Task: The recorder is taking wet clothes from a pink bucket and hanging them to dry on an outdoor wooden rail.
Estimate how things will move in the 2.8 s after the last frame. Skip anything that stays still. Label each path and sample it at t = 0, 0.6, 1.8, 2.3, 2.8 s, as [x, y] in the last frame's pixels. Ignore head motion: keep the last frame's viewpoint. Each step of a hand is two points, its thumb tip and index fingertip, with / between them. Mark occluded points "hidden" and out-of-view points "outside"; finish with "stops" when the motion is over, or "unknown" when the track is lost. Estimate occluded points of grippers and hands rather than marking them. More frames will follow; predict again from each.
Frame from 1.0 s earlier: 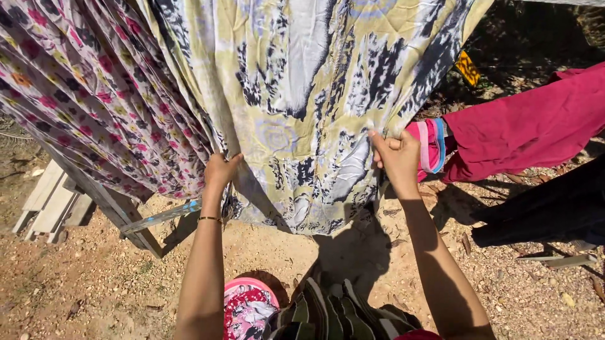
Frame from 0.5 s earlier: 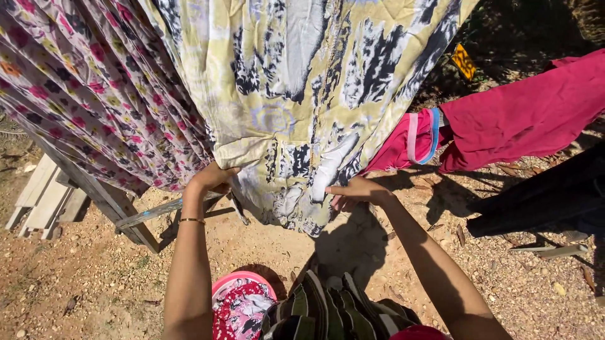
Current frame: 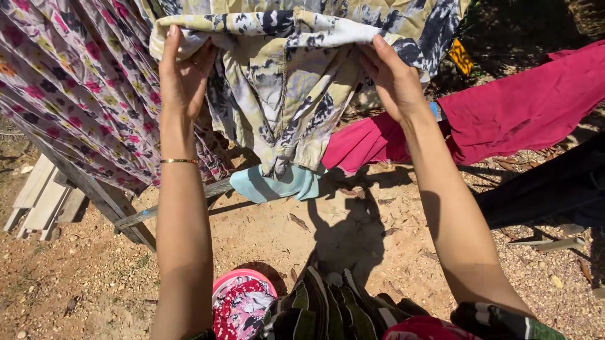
yellow patterned garment: [293, 66] [304, 65] [295, 53] [307, 52] [290, 34]
left hand: [177, 35]/[199, 30] [245, 103]/[233, 101] outside outside [241, 103]/[223, 82]
right hand: [375, 46]/[354, 42] [363, 91]/[372, 94] outside outside [330, 103]/[329, 81]

